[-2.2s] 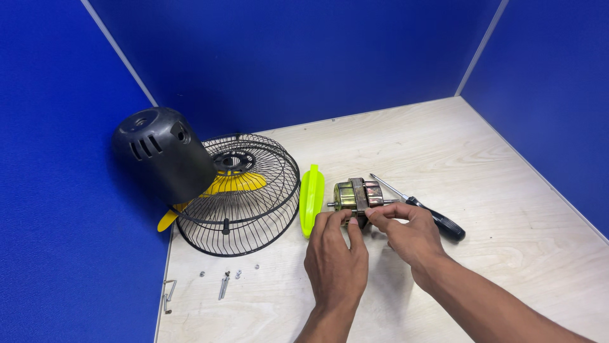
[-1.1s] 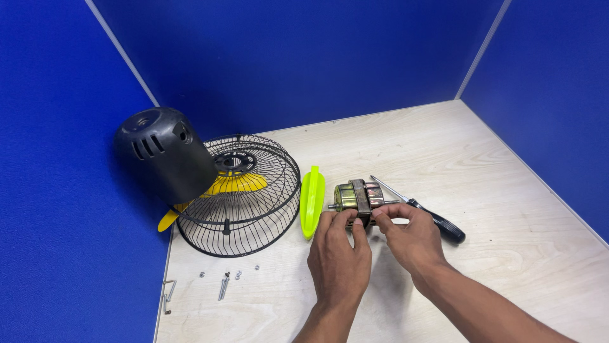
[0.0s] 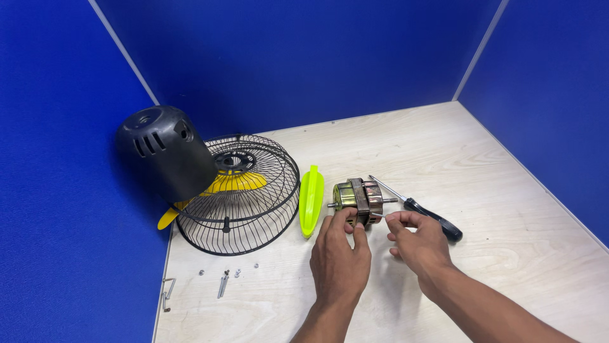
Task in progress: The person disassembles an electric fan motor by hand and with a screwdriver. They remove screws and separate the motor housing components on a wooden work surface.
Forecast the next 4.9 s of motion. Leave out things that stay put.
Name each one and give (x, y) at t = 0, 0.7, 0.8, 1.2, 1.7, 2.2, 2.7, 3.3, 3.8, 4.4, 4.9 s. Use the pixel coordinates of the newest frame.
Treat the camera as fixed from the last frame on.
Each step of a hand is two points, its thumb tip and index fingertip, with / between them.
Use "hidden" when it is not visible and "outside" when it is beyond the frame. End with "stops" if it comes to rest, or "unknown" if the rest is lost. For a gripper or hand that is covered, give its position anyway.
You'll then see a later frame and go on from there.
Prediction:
long silver screw: (380, 215) (364, 237) (364, 237) (358, 241) (300, 254) (245, 273) (231, 275) stops
left hand: (360, 228)/(355, 215) (358, 235)/(355, 240) (360, 238)/(358, 240) (354, 245)/(353, 241) (303, 263)/(300, 253) (248, 277)/(246, 271) (237, 282)/(232, 272) (296, 253)/(296, 235) (388, 242)/(349, 178) (388, 202)/(341, 179) (371, 189)/(351, 184)
right hand: (388, 218)/(389, 225) (368, 237)/(367, 249) (366, 239)/(363, 249) (359, 244)/(359, 252) (359, 247)/(357, 256) (357, 250)/(356, 258) (360, 250)/(359, 258) (362, 248)/(361, 251) (377, 239)/(386, 227) (370, 242)/(377, 218) (398, 194)/(396, 190)

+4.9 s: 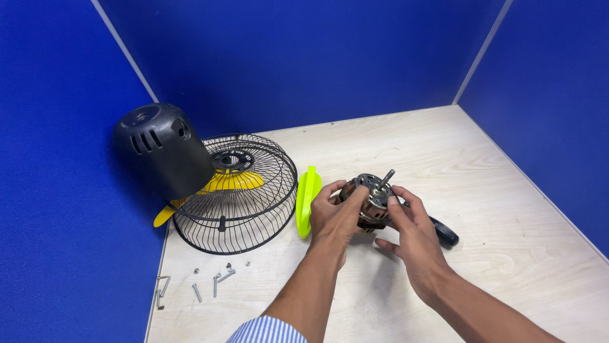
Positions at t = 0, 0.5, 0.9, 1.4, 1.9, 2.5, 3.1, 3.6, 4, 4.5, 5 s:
metal fan motor: (366, 202) (357, 217) (354, 221) (353, 222) (351, 222) (352, 222) (353, 221) (353, 221) (354, 222) (357, 221) (359, 222)
left hand: (366, 191)/(348, 186) (355, 205)/(339, 203) (349, 214)/(335, 209) (346, 217)/(324, 206) (368, 246)/(326, 206) (363, 246)/(328, 206) (355, 247)/(327, 207) (359, 246)/(325, 207) (353, 243)/(325, 207) (354, 240)/(330, 208) (353, 244)/(329, 210)
right hand: (393, 197)/(392, 193) (376, 208)/(375, 199) (369, 217)/(371, 203) (365, 221)/(370, 204) (363, 219)/(365, 204) (336, 238)/(372, 208) (336, 241)/(375, 207) (338, 245)/(373, 206) (340, 245)/(375, 209) (337, 246)/(376, 203) (340, 247)/(379, 206)

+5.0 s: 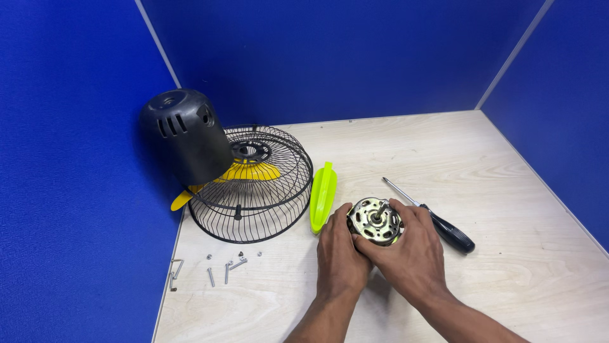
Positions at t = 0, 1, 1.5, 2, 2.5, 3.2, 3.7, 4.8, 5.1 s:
left hand: (368, 243)/(346, 207) (373, 248)/(349, 209) (386, 254)/(354, 209) (383, 249)/(359, 216) (385, 254)/(360, 218) (392, 253)/(360, 215) (390, 254)/(349, 205) (374, 204)/(352, 225) (389, 217)/(337, 216)
right hand: (355, 245)/(396, 206) (358, 246)/(400, 212) (364, 241)/(406, 208) (359, 242)/(405, 214) (360, 242)/(406, 213) (400, 219)/(414, 203) (406, 238)/(394, 227) (405, 215)/(390, 211) (405, 217)/(387, 214)

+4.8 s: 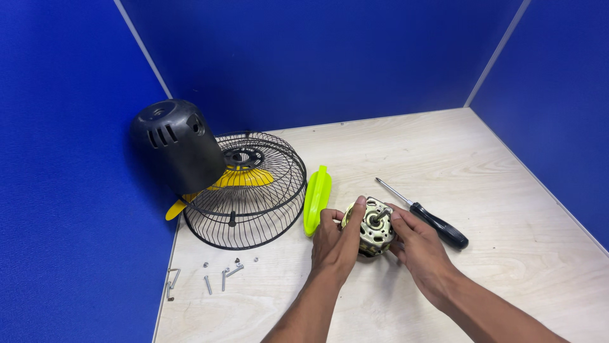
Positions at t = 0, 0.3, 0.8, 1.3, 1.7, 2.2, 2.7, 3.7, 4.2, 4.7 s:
metal fan motor: (369, 227) (368, 230) (359, 224) (352, 215) (351, 216) (357, 220) (358, 219) (356, 212) (347, 214) (346, 214)
black-handled screwdriver: (423, 213) (423, 213) (423, 213) (419, 214) (420, 221) (414, 211) (415, 217) (426, 230) (425, 236) (420, 233)
left hand: (363, 203)/(343, 224) (379, 215)/(328, 216) (372, 219)/(336, 219) (371, 234)/(325, 214) (374, 236)/(325, 212) (383, 246)/(334, 203) (382, 216)/(338, 201) (363, 224)/(338, 189) (353, 227)/(322, 202) (353, 226)/(328, 198)
right hand: (395, 212)/(381, 209) (395, 214)/(377, 212) (418, 217)/(418, 206) (424, 233)/(437, 215) (423, 244)/(432, 233) (440, 215)/(426, 221) (438, 219)/(433, 230) (446, 222)/(448, 241) (444, 228)/(442, 246) (440, 224)/(437, 243)

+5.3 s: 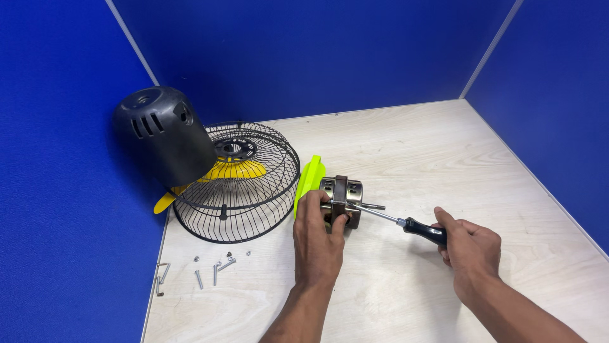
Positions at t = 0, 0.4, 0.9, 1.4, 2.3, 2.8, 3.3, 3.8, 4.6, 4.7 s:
black-handled screwdriver: (413, 226) (411, 227) (413, 226) (410, 223) (410, 218) (412, 211) stops
left hand: (343, 218)/(328, 199) (342, 222)/(328, 203) (337, 215)/(330, 207) (329, 205)/(328, 209) (347, 217)/(331, 205) stops
right hand: (436, 215)/(432, 234) (435, 213)/(432, 235) (436, 209)/(434, 232) (432, 211)/(431, 216) (455, 215)/(462, 202) (453, 201)/(449, 203) (454, 205)/(456, 205) (456, 205)/(463, 210) (461, 210)/(458, 206) (465, 206)/(462, 208)

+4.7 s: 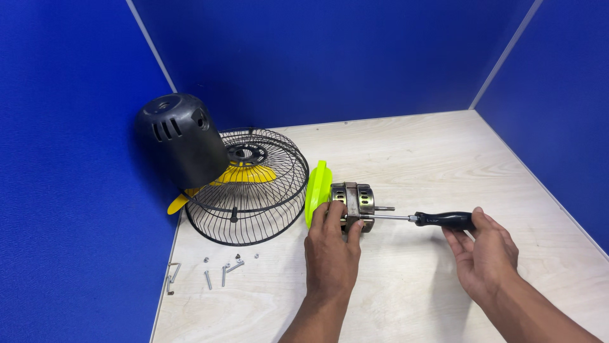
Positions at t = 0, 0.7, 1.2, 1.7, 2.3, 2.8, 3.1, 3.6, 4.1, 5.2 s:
black-handled screwdriver: (421, 219) (422, 220) (423, 219) (425, 217) (424, 218) (424, 219) (424, 218) (424, 218) (449, 219) (422, 219)
right hand: (478, 216)/(475, 219) (469, 214)/(478, 217) (471, 215)/(476, 215) (474, 212)/(478, 211) (475, 215)/(475, 213) (476, 215)/(471, 212) (476, 220)/(479, 212) (475, 220)/(472, 212) (500, 232)/(494, 226) (429, 245)/(438, 233)

